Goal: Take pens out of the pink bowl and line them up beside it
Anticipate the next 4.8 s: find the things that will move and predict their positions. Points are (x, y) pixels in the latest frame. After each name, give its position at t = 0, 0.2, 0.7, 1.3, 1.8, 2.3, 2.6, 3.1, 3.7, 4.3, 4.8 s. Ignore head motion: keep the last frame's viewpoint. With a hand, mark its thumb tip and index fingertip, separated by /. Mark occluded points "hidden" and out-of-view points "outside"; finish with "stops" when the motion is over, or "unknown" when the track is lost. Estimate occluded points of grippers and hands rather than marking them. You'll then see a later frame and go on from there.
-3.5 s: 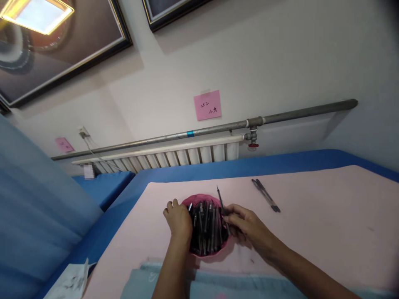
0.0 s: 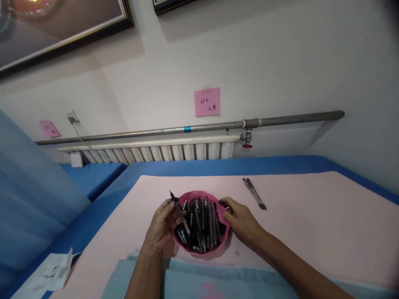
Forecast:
clear pen with black tip: (181, 214) (183, 214) (184, 214) (184, 213) (185, 213) (185, 211) (191, 209) stops
left hand: (177, 202)/(176, 201) (180, 203)/(178, 203) (179, 202)/(178, 202) (180, 202)/(178, 202) (181, 202)/(179, 203) (182, 200)/(180, 202) (186, 202)/(185, 201) (186, 202)/(186, 201) stops
right hand: (224, 210)/(217, 206) (224, 216)/(224, 220) (227, 219)/(222, 223) (227, 219)/(220, 220) (224, 223)/(217, 220) (207, 219)/(212, 220) (205, 225)/(210, 225) (207, 222)/(211, 223) (210, 220)/(208, 220) (213, 216)/(207, 216) (212, 218)/(209, 221)

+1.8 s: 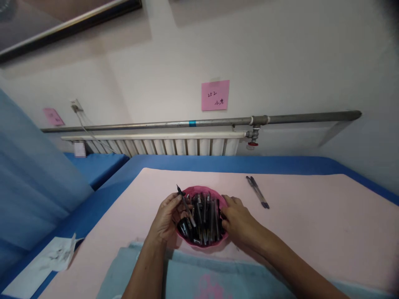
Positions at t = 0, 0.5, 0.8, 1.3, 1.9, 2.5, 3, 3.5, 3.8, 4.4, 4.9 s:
clear pen with black tip: (187, 207) (188, 205) (194, 203) (193, 203) (192, 202) (193, 202) (194, 203) (194, 204) (193, 205) (204, 200) (218, 191)
left hand: (184, 196)/(182, 196) (185, 194)/(182, 196) (189, 196)/(188, 195) (190, 197)/(189, 195) (191, 197)/(189, 196) (191, 197)/(189, 197) (193, 197)/(191, 196) (193, 197)/(192, 197) (194, 198)/(192, 198) (187, 196)/(188, 197) (174, 198)/(178, 195)
right hand: (226, 219)/(219, 216) (210, 214)/(215, 216) (207, 220)/(213, 220) (210, 217)/(213, 218) (213, 215)/(211, 215) (216, 211)/(210, 211) (215, 214)/(211, 216) (213, 216)/(211, 218) (213, 217)/(210, 217) (215, 212)/(210, 213) (221, 202)/(217, 202)

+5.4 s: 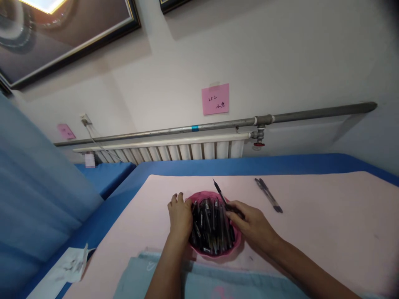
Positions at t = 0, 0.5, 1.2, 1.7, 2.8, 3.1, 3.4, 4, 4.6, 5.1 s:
clear pen with black tip: (222, 198) (222, 198) (221, 199) (212, 205) (204, 214) (205, 215) (206, 217) (203, 216) stops
left hand: (188, 204)/(192, 201) (190, 207)/(193, 206) (191, 211)/(196, 208) (188, 192)/(190, 195) (193, 198)/(192, 198) (194, 199)/(194, 198) (196, 200)/(196, 199) (187, 196)/(192, 200) (191, 199)/(189, 203) (192, 199)/(192, 204)
right hand: (228, 211)/(222, 209) (228, 212)/(222, 210) (228, 213)/(221, 209) (223, 219)/(216, 218) (217, 233)/(211, 234) (216, 234)/(212, 236) (214, 238)/(212, 240) stops

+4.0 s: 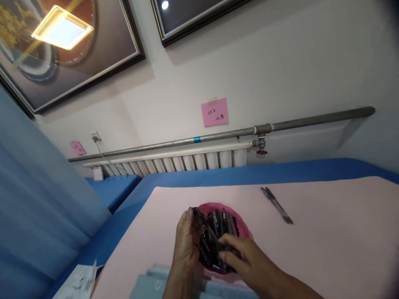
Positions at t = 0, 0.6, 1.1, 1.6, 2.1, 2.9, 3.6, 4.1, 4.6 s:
clear pen with black tip: (209, 228) (209, 230) (209, 231) (209, 231) (208, 230) (210, 232) (211, 233) (215, 231) (227, 212)
left hand: (192, 208)/(197, 212) (196, 211)/(194, 215) (197, 211)/(197, 216) (200, 212)/(200, 215) (197, 210)/(200, 213) (200, 214)/(200, 216) (201, 215)/(201, 216) (205, 217)/(206, 216) (195, 215)/(196, 216)
right hand: (221, 253)/(219, 256) (221, 254)/(220, 258) (222, 252)/(221, 257) (221, 251)/(219, 257) (221, 251)/(219, 256) (221, 251)/(219, 256) (222, 252)/(221, 256) (222, 246)/(223, 252) (231, 220)/(229, 219)

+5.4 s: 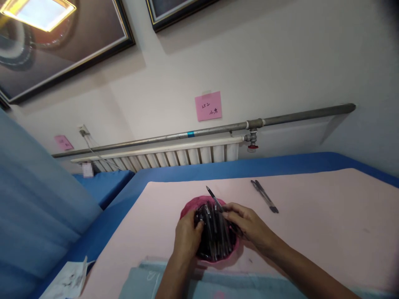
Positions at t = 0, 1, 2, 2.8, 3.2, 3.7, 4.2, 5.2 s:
clear pen with black tip: (218, 204) (208, 210) (272, 198) stops
left hand: (202, 221)/(202, 214) (197, 211)/(195, 209) (197, 214)/(197, 218) (210, 231)/(210, 231) (191, 209)/(190, 214) (183, 205)/(179, 208) stops
right hand: (222, 212)/(218, 211) (222, 228)/(214, 226) (240, 205)/(237, 208) (225, 227)/(225, 227) (220, 223)/(217, 225) (217, 237)/(215, 244) stops

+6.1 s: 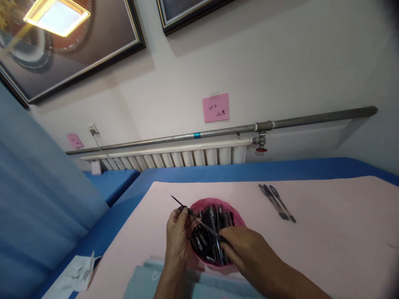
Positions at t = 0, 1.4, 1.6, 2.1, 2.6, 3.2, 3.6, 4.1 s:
clear pen with black tip: (196, 217) (212, 220) (205, 219) (203, 218) stops
left hand: (190, 206)/(186, 210) (217, 224)/(218, 225) (204, 213)/(205, 213) (201, 211)/(201, 211) (202, 211)/(202, 212) (202, 212)/(202, 213) (203, 212)/(202, 214) (199, 210)/(199, 212)
right hand: (226, 241)/(223, 247) (222, 233)/(218, 234) (236, 215)/(231, 217) (238, 228)/(232, 227) (238, 229)/(231, 227) (237, 231)/(230, 231) unknown

